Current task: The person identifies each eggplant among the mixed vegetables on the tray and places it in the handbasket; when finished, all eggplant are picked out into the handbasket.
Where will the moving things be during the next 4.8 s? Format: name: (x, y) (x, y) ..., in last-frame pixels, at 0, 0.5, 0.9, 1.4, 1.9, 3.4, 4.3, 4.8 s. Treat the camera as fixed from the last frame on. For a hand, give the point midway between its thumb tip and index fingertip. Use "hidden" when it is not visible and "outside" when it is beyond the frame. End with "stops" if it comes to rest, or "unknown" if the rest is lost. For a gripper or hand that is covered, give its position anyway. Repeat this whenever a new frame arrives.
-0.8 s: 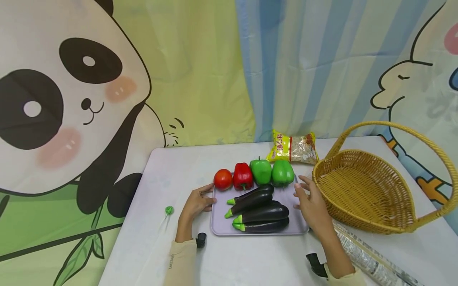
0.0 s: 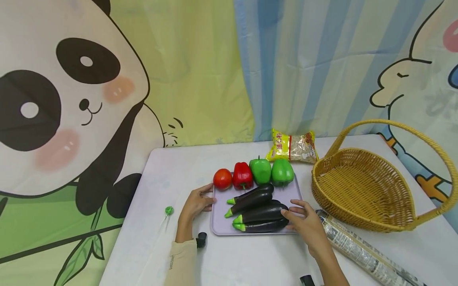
dark purple eggplant: (265, 213) (265, 213) (265, 213) (276, 209) (288, 202) (338, 169) stops
right hand: (286, 207) (282, 208) (282, 207) (295, 204) (306, 193) (350, 158) unknown

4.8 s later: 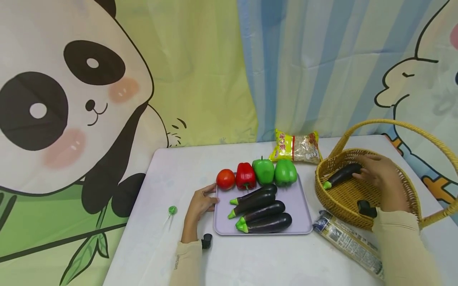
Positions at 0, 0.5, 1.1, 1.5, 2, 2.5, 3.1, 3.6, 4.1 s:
dark purple eggplant: (255, 203) (255, 203) (255, 203) (255, 203) (255, 203) (255, 203) (258, 197) (267, 192) (284, 187)
right hand: (361, 156) (331, 158) (288, 184) (276, 190) (272, 192) (268, 193) (273, 188) (287, 183) (300, 177)

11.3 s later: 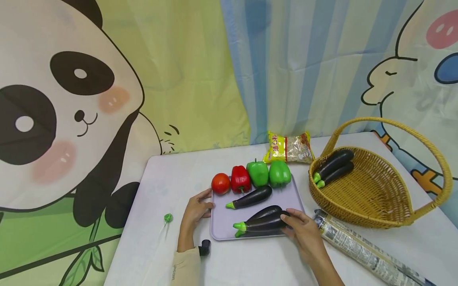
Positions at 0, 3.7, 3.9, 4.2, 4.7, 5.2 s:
dark purple eggplant: (264, 223) hidden (345, 180) stops

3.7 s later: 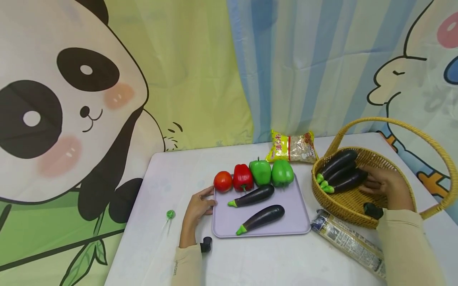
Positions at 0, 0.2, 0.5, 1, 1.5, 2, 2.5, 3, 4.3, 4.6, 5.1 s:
dark purple eggplant: (263, 217) (263, 217) (263, 217) (263, 217) (263, 217) (263, 217) (262, 217) (266, 216) (307, 186) (333, 177) (354, 163)

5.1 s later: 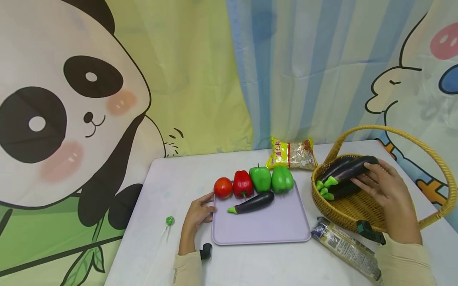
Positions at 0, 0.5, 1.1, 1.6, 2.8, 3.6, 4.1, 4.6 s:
dark purple eggplant: (353, 169) (347, 176) stops
right hand: (372, 160) (363, 162) (366, 169) (368, 169) (310, 175) (278, 199) (270, 198) (267, 196)

